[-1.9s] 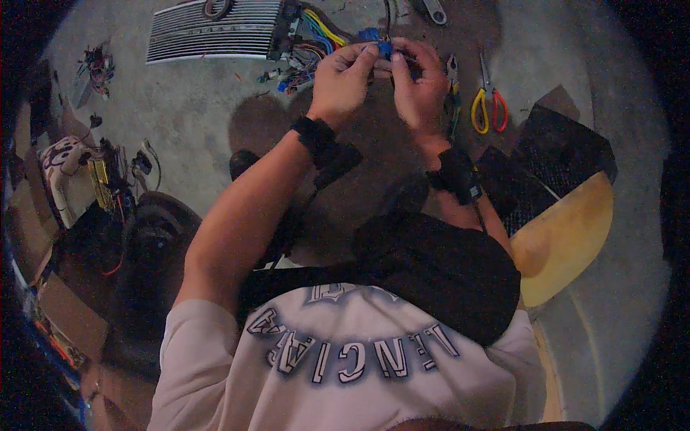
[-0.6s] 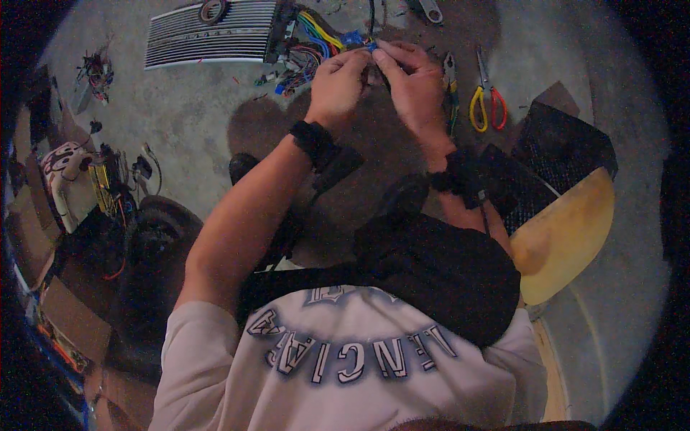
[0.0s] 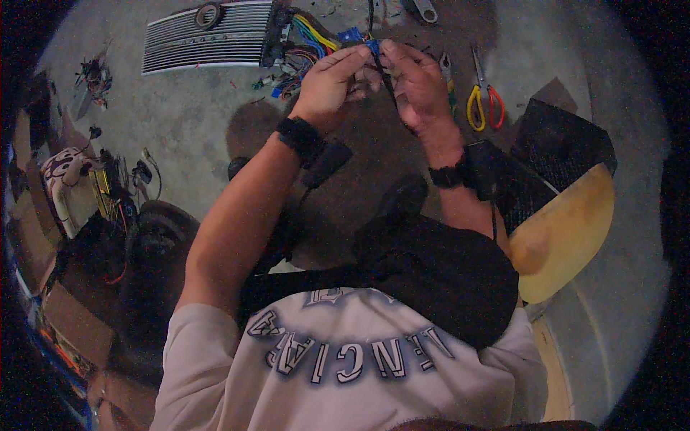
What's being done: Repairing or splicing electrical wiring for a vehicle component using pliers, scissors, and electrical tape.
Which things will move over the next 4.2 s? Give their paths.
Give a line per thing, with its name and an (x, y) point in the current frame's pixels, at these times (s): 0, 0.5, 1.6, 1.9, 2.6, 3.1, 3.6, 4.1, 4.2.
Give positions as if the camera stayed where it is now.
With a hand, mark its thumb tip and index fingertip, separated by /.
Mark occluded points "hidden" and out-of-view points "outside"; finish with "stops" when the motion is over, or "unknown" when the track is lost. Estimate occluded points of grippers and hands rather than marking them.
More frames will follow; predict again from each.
left hand: (364, 51)/(377, 59) (364, 54)/(376, 64) (366, 52)/(379, 48) (366, 52)/(378, 48) (365, 55)/(379, 58) (364, 53)/(380, 59) (366, 51)/(380, 61) (345, 35)/(355, 43) (350, 36)/(360, 45)
right hand: (391, 47)/(382, 46) (385, 50)/(379, 45) (375, 66)/(377, 41) (375, 69)/(375, 42) (398, 44)/(393, 35) (376, 48)/(368, 50) (382, 51)/(371, 48) (379, 47)/(371, 45) (379, 46)/(371, 43)

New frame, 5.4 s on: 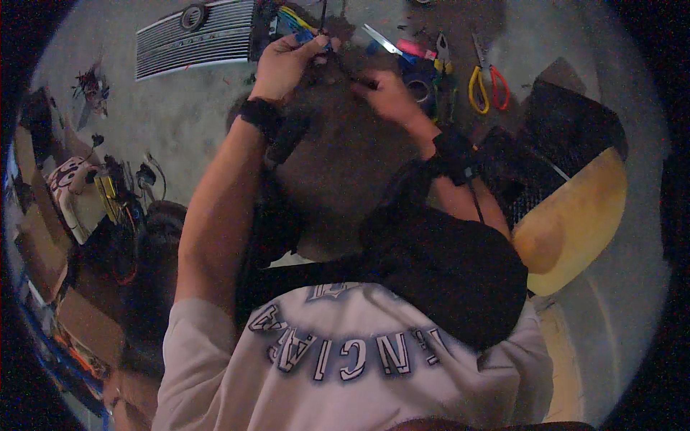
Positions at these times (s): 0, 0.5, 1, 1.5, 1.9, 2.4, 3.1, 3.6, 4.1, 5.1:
black cable with blue-taped splice: (327, 45) (384, 22) (457, 20) (467, 8) (462, 7) (452, 5) outside (425, 11) (423, 24) (420, 22)
left hand: (323, 38)/(327, 41) (382, 29)/(390, 26) (448, 18)/(452, 18) (462, 27)/(463, 27) (461, 28)/(462, 24) (444, 10)/(449, 9) (422, 5)/(429, 5) (423, 15)/(427, 8) (413, 22)/(422, 22) (408, 28)/(417, 26)
right hand: (350, 88)/(351, 78) (390, 76)/(386, 66) (481, 59)/(495, 40) (450, 11)/(474, 0) (462, 7)/(466, 3) (461, 5)/(455, 0) outside outside/(428, 0) outside/(426, 9) outside/(412, 10)

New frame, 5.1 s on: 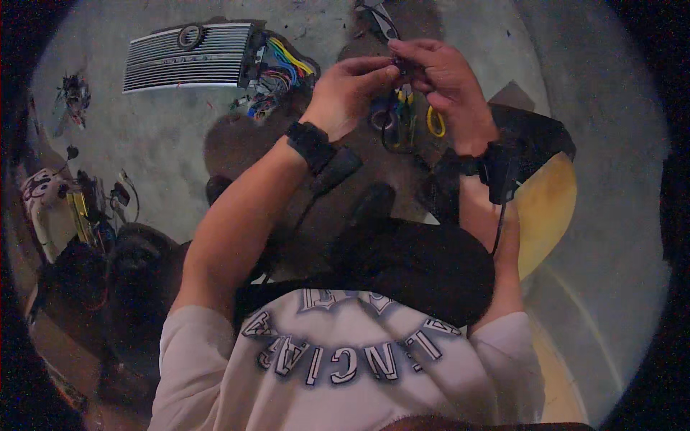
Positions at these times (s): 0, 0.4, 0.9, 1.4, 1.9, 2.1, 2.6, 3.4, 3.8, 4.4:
black cable with blue-taped splice: (398, 65) (391, 64) (383, 72) (388, 72) (379, 72) (372, 72) (332, 67) (331, 52) (296, 49) (288, 48)
stool with yellow wooden seat: (541, 212) (541, 212) (541, 212) (541, 212) (541, 212) (541, 212) (541, 212) (535, 196) (516, 169) (514, 180)
left hand: (389, 69)/(394, 67) (388, 72)/(390, 65) (386, 79)/(382, 75) (394, 81)/(385, 74) (387, 84)/(378, 79) (375, 80)/(370, 77) (333, 69)/(330, 69) (332, 43)/(336, 51) (292, 42)/(297, 48) (285, 30)/(291, 41)
right hand: (392, 44)/(391, 53) (388, 47)/(386, 54) (385, 56)/(376, 58) (390, 62)/(381, 64) (384, 64)/(375, 67) (376, 67)/(368, 67) (419, 44)/(422, 38) (573, 193)/(581, 185) (545, 159)/(559, 152) (525, 175)/(543, 168)

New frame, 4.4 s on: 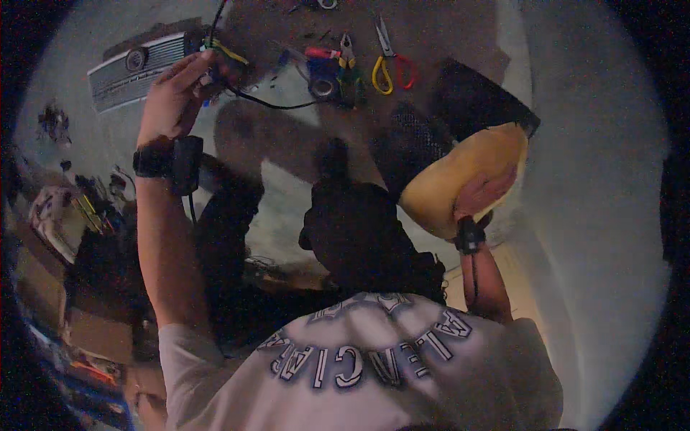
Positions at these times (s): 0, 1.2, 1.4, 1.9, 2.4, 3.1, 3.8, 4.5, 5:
black cable with blue-taped splice: (213, 71) (182, 144) (185, 134) (197, 140) (198, 156) (155, 224) (203, 240) (242, 267) (257, 232)
roll of blue electrical tape: (322, 86) (322, 86) (322, 86) (322, 86) (322, 86) (322, 86) (322, 86) (358, 91) (236, 139)
stool with yellow wooden seat: (466, 178) (505, 182) (499, 178) (479, 172) (480, 168) (520, 175) (412, 306) (412, 306) hidden
left hand: (206, 56)/(218, 59) (166, 125)/(183, 118) (170, 115)/(186, 111) (183, 122)/(199, 119) (185, 144)/(201, 137) (152, 225)/(175, 223) (206, 255)/(226, 240) (239, 275)/(267, 261) (232, 228)/(262, 219)
right hand: (483, 170)/(509, 165) (513, 159)/(544, 151) (521, 145)/(542, 144) (508, 133)/(527, 137) (510, 130)/(526, 129) (507, 135)/(514, 121) (348, 49)/(345, 35) (359, 73)/(342, 59) (242, 98)/(231, 69)

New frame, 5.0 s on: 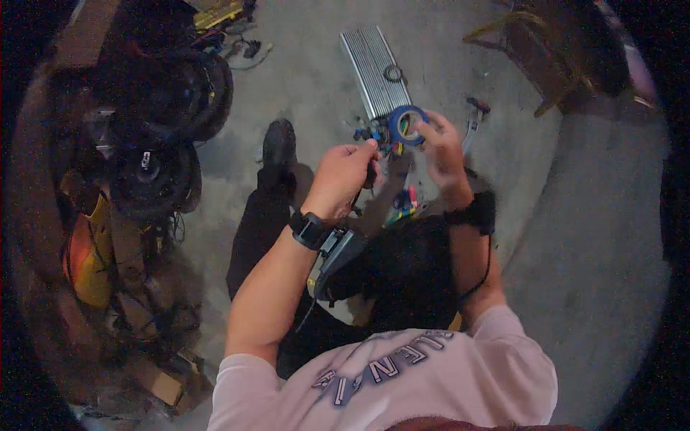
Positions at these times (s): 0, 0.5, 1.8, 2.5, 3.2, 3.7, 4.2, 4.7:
black cable with blue-taped splice: (369, 159) (351, 139) (357, 134) (379, 127) (395, 112) (392, 107) (384, 103) (393, 97)
roll of blue electrical tape: (409, 125) (392, 97) (394, 120) (411, 132) (441, 131) (430, 127) (437, 117) (445, 117)
left hand: (373, 140)/(377, 159) (350, 116)/(358, 130) (366, 94)/(371, 109) (389, 107)/(386, 117) (432, 111)/(426, 123) (431, 110)/(424, 124) (407, 94)/(412, 105) (418, 103)/(419, 105)
right hand: (417, 121)/(415, 111) (397, 93)/(396, 79) (389, 138)/(389, 112) (408, 131)/(400, 137) (434, 138)/(426, 124) (437, 127)/(426, 122) (458, 120)/(442, 109) (457, 119)/(439, 113)

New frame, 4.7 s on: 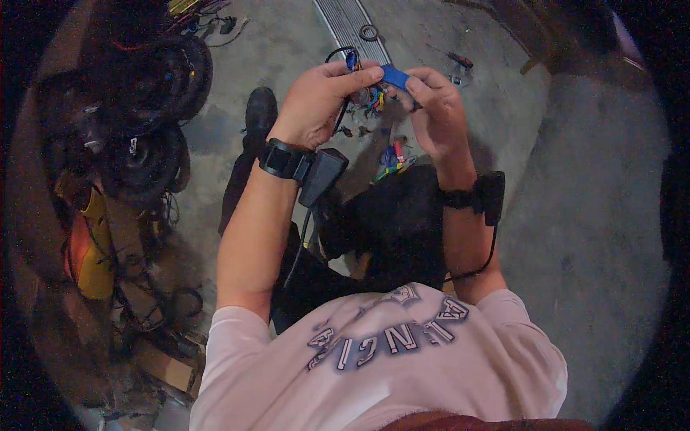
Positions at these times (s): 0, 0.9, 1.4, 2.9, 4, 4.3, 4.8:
black cable with blue-taped splice: (351, 65) (359, 77) (349, 64) (357, 68) (351, 67) stops
left hand: (375, 69)/(379, 70) (384, 92)/(382, 79) (373, 79)/(370, 73) (379, 84)/(371, 84) (376, 79)/(366, 85) (385, 78)/(370, 81) (375, 77)/(365, 80)
right hand: (416, 82)/(400, 76) (407, 93)/(395, 89) (386, 94)/(387, 80) (390, 98)/(393, 81) (387, 97)/(390, 81) (394, 90)/(397, 73) (385, 87)/(391, 74)

